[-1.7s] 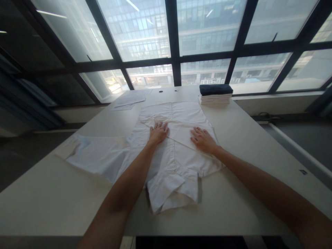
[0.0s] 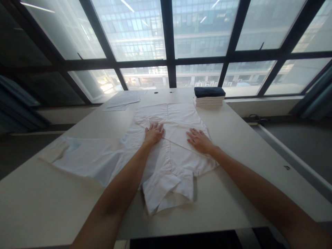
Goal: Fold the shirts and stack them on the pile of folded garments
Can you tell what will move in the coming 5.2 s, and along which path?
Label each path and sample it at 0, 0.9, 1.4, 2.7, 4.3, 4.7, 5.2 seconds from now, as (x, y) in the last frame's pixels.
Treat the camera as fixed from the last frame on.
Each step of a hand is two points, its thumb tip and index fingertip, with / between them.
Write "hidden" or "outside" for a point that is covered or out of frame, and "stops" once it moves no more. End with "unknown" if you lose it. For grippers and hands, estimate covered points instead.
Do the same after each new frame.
left hand: (163, 129)/(162, 124) (164, 125)/(162, 121) (165, 126)/(163, 122) (165, 128)/(164, 123) (166, 130)/(166, 125) (126, 132)/(127, 128) unknown

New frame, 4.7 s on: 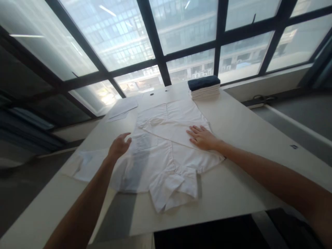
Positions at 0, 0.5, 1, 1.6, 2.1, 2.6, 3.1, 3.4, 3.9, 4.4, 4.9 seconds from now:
white hooded shirt: (172, 140) (172, 140) (169, 142) (172, 141) (172, 139) (171, 141) (173, 139) (179, 138) (176, 137) (181, 135) (173, 139)
right hand: (190, 139)/(186, 132) (191, 140)/(187, 133) (191, 140)/(187, 134) (187, 138)/(182, 135) (185, 138)/(181, 138) (179, 114)/(176, 113) (167, 93)/(168, 92) (168, 94)/(169, 93) (172, 92)/(171, 90) (179, 106)/(179, 105) (177, 126)/(179, 120)

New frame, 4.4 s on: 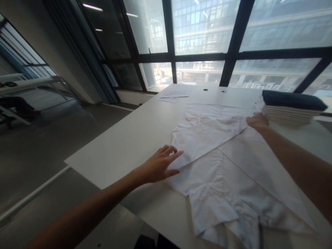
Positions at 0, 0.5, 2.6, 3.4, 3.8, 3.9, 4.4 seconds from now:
left hand: (179, 170)/(185, 153) (165, 171)/(163, 177) (176, 133)/(176, 129) (186, 145)/(189, 138) (186, 146)/(186, 137) (186, 146)/(186, 137) (169, 131)/(171, 127)
right hand: (244, 114)/(245, 112) (231, 135)/(235, 129) (251, 119)/(262, 110) (191, 138)/(187, 131) (215, 129)/(215, 122) (227, 126)/(229, 120) (240, 128)/(243, 121)

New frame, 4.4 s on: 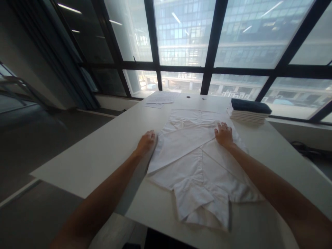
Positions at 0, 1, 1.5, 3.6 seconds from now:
left hand: (155, 135)/(157, 131) (148, 174)/(147, 179) (175, 145)/(178, 139) (180, 151)/(183, 143)
right hand: (216, 129)/(218, 123) (217, 148)/(218, 141) (217, 147)/(217, 141) (219, 122)/(220, 121)

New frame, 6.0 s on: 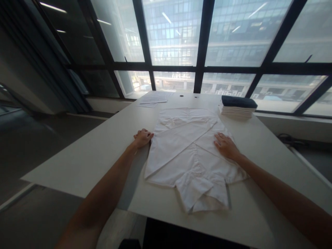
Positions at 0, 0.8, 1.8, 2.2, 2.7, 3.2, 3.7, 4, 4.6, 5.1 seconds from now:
white hooded shirt: (193, 142) (192, 139) (194, 133) stops
left hand: (152, 134)/(151, 137) (171, 139)/(171, 133) (174, 168)/(188, 155) (179, 166)/(187, 159) (180, 152)/(173, 158) (178, 153)/(179, 149) (191, 160)/(196, 150) (192, 166)/(193, 152) (184, 167)/(183, 152) (185, 167)/(185, 154)
right hand: (215, 142)/(215, 135) (214, 140)/(213, 133) (217, 160)/(206, 153) (214, 167)/(206, 161) (210, 154)/(209, 155) (211, 154)/(208, 155) (199, 158)/(194, 148) (190, 165)/(192, 150) (211, 163)/(209, 151) (201, 170)/(194, 160)

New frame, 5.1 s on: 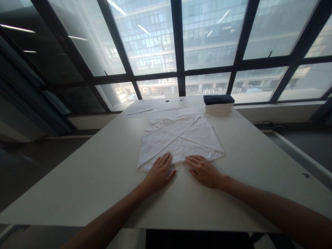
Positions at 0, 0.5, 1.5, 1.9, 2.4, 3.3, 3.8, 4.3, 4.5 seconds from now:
white hooded shirt: (179, 135) (182, 136) (182, 137) (175, 141) (176, 143) (177, 146) stops
left hand: (175, 171)/(174, 157) (181, 173)/(181, 164) (148, 143)/(152, 142) (155, 165)/(157, 166) (155, 161)/(159, 153) (141, 182)/(145, 164) (117, 184)/(128, 172) (124, 176)/(128, 172) (122, 179)/(125, 176)
right hand: (190, 170)/(183, 162) (190, 170)/(192, 165) (197, 160)/(202, 163) (214, 148)/(212, 146) (212, 146)/(210, 139) (223, 151)/(215, 143) (232, 169)/(221, 166) (236, 161)/(227, 162) (240, 158)/(232, 160)

